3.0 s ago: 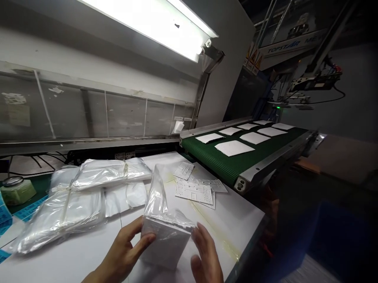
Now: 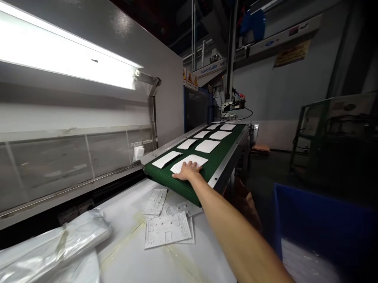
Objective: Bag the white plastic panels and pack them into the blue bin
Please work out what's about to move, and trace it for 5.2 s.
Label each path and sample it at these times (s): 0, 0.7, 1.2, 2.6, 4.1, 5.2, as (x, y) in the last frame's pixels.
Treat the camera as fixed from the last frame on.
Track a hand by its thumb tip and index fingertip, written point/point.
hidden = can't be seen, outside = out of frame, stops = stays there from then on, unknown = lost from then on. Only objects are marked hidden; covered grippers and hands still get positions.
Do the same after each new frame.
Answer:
large white vented panel: (189, 163) (204, 146) hidden outside outside outside
small white plastic panel: (166, 159) (161, 150) hidden hidden hidden hidden
right hand: (179, 171)/(184, 163) (207, 142)/(207, 143) unknown

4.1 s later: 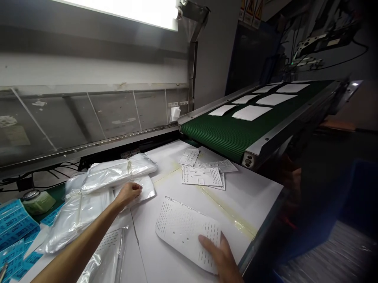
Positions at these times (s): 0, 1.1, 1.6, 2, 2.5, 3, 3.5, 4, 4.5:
large white vented panel: (188, 232) (181, 220) (178, 222) (174, 224) (170, 226) (166, 221) (167, 223) (169, 222) (176, 223)
clear plastic bag: (142, 191) (159, 205) (174, 202) (178, 178) (167, 208) (167, 206) (167, 210) (172, 212) (175, 214)
left hand: (144, 187)/(143, 189) (176, 223)/(174, 235) (172, 193)/(175, 199) (165, 184)/(169, 181) (163, 204)/(165, 201) (160, 222)/(163, 207) (147, 194)/(158, 184) (160, 220)/(170, 218) (163, 213)/(173, 207)
right hand: (204, 231)/(202, 222) (188, 227)/(190, 220) unknown

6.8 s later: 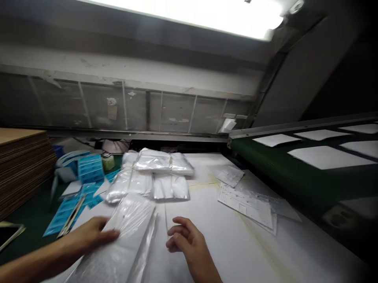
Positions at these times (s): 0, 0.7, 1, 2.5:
large white vented panel: (118, 244) hidden hidden (134, 221)
clear plastic bag: (123, 234) hidden hidden (135, 219)
large white vented panel: (328, 156) (320, 157) (318, 157) (208, 270)
left hand: (120, 231)/(119, 235) (263, 152)/(256, 143) (281, 143)/(275, 140) (186, 250)/(195, 232)

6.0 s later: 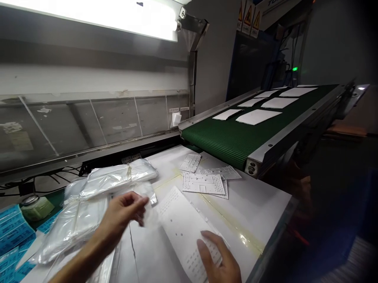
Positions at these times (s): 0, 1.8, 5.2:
large white vented panel: (186, 234) (177, 232) hidden
clear plastic bag: (148, 208) (166, 197) hidden
left hand: (148, 197)/(143, 205) (147, 208)/(151, 199) unknown
right hand: (200, 241)/(202, 235) (191, 253)/(209, 234) unknown

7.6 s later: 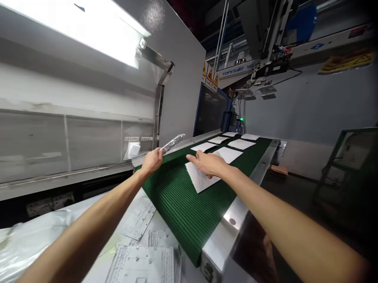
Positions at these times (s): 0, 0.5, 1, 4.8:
large white vented panel: (202, 175) (86, 234) hidden hidden
right hand: (189, 157)/(198, 162) (107, 264)/(124, 195) unknown

